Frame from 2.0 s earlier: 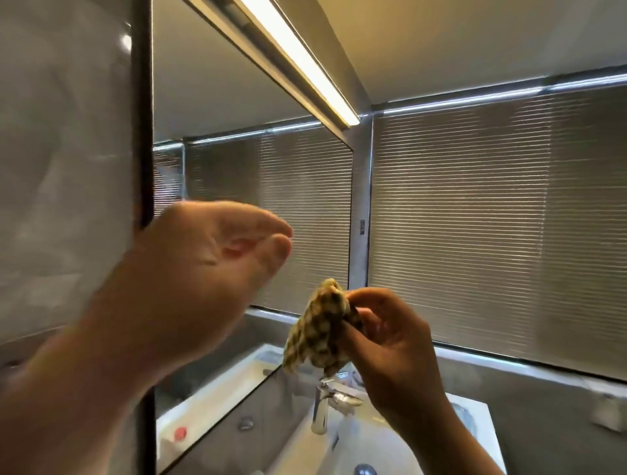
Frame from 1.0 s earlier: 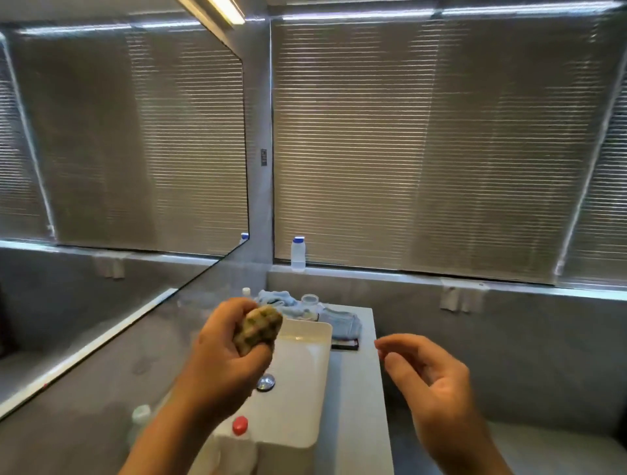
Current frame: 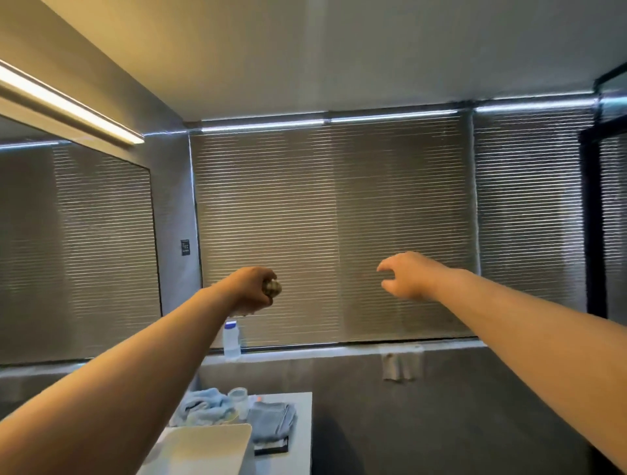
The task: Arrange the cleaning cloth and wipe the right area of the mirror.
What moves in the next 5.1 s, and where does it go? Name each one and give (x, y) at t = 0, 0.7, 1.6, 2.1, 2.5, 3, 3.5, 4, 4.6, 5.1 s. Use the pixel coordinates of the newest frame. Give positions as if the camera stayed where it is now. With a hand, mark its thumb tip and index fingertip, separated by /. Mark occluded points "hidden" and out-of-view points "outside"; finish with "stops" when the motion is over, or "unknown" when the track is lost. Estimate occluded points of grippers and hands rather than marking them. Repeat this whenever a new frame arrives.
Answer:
green checkered cleaning cloth: (271, 288) (296, 287) (313, 291) (304, 278) (313, 274) (318, 267) (324, 265) (303, 264) (284, 275) (282, 289)
left hand: (270, 300)/(280, 282) (293, 297)/(297, 287) (314, 303)/(315, 291) (306, 287)/(306, 279) (313, 280)/(312, 273) (319, 272)/(319, 265) (324, 269)/(324, 266) (305, 267)/(305, 263) (287, 279)/(288, 275) (282, 282)/(276, 285)
right hand: (382, 280)/(376, 265) (415, 285)/(407, 270) (426, 285)/(416, 271) (388, 275)/(382, 265) (380, 271)/(376, 264) (375, 263)/(370, 257) (368, 262)/(364, 256) (346, 264)/(341, 259) (310, 274)/(306, 269) (285, 291)/(283, 292)

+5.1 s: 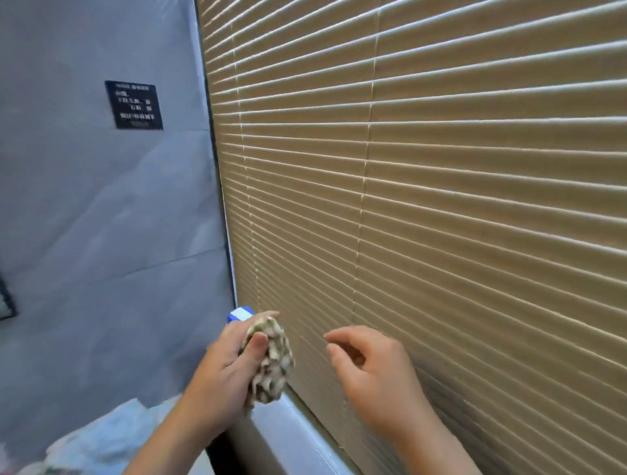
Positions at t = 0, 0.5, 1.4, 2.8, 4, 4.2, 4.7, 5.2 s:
green checkered cleaning cloth: (271, 360) (237, 361) (231, 371) (222, 384) (186, 384) (179, 378) (166, 379) (120, 352)
left hand: (272, 332)/(285, 314) (210, 335)/(223, 331) (207, 368)/(213, 367) (203, 361)/(202, 359) (171, 383)/(170, 365) (175, 383)/(171, 366) (123, 365)/(137, 357) (99, 362)/(107, 352)
right hand: (327, 348)/(317, 345) (257, 359)/(251, 350) (263, 355)/(249, 330) (220, 360)/(218, 366) (202, 366)/(186, 350) (194, 369)/(180, 344) (191, 352)/(195, 345) (136, 343)/(125, 335)

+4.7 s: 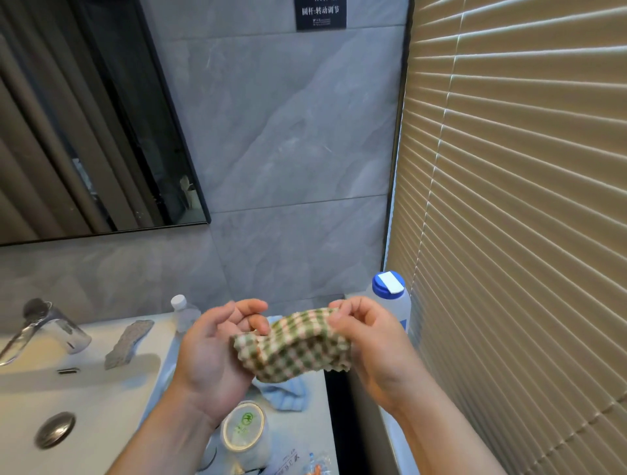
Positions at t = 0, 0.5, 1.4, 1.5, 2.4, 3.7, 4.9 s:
green checkered cleaning cloth: (294, 345) (260, 293) (89, 53) (93, 19) outside outside outside
left hand: (254, 316)/(272, 306) (241, 298)/(252, 287) (107, 67)/(88, 42) (101, 33)/(89, 10) outside outside outside
right hand: (325, 323)/(332, 315) (276, 287)/(264, 279) (201, 15)/outside (200, 12)/outside (193, 12)/outside outside outside

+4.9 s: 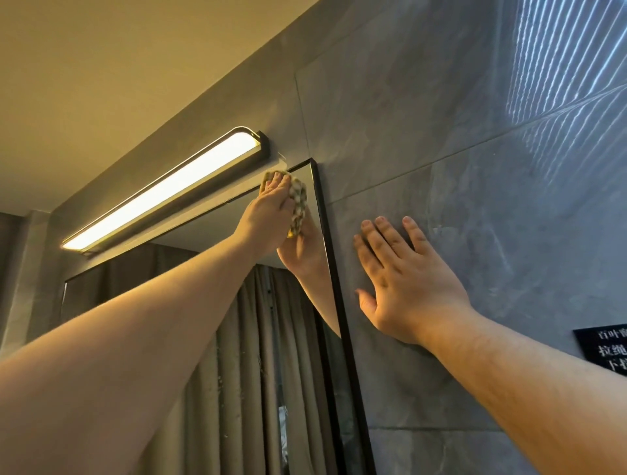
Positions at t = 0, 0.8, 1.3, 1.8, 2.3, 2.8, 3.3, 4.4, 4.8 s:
green checkered cleaning cloth: (288, 196) (305, 212) (316, 309) (313, 279) (331, 385) (322, 360) (339, 448) (339, 433) outside
left hand: (289, 196)/(285, 173) (307, 216)/(308, 191) (323, 324)/(325, 293) (318, 288)/(318, 256) (340, 411)/(339, 366) (321, 373)/(320, 331) outside/(343, 426) (351, 469)/(340, 407) outside
right hand: (356, 284)/(360, 231) (356, 287)/(360, 231) (380, 351)/(385, 291) (388, 373)/(393, 309) (404, 415)/(405, 346) (409, 426)/(408, 355) (409, 431)/(409, 356) outside/(420, 398) outside/(423, 406)

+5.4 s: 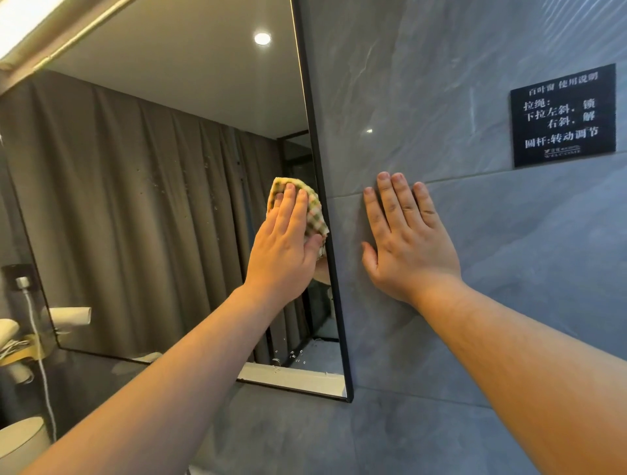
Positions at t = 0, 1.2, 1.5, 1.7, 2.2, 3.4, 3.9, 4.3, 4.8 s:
green checkered cleaning cloth: (299, 206) (310, 245) (317, 305) (316, 303) (313, 279) (320, 356) (313, 317) (333, 383) (287, 372)
left hand: (316, 231)/(299, 189) (329, 267)/(306, 229) (335, 329)/(311, 293) (335, 328)/(309, 290) (335, 299)/(308, 264) (339, 389)/(327, 347) (326, 343)/(312, 307) (348, 414)/(335, 373) (283, 379)/(261, 354)
right hand: (366, 237)/(374, 182) (369, 250)/(376, 197) (368, 250)/(375, 198) (367, 253)/(376, 198) (367, 259)/(375, 207) (367, 283)/(376, 229) stops

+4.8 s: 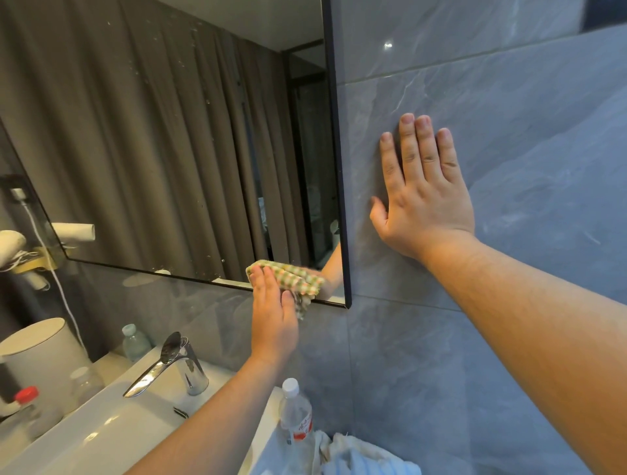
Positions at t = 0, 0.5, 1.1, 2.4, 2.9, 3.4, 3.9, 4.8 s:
green checkered cleaning cloth: (287, 281) (295, 266) (299, 274) (254, 280) (259, 281) (279, 284) (333, 293) (233, 268)
left hand: (284, 287)/(262, 263) (301, 267)/(274, 247) (300, 278)/(285, 254) (256, 279)/(245, 272) (253, 282)/(245, 265) (286, 287)/(270, 275) (333, 304)/(334, 284) (231, 267)/(225, 256)

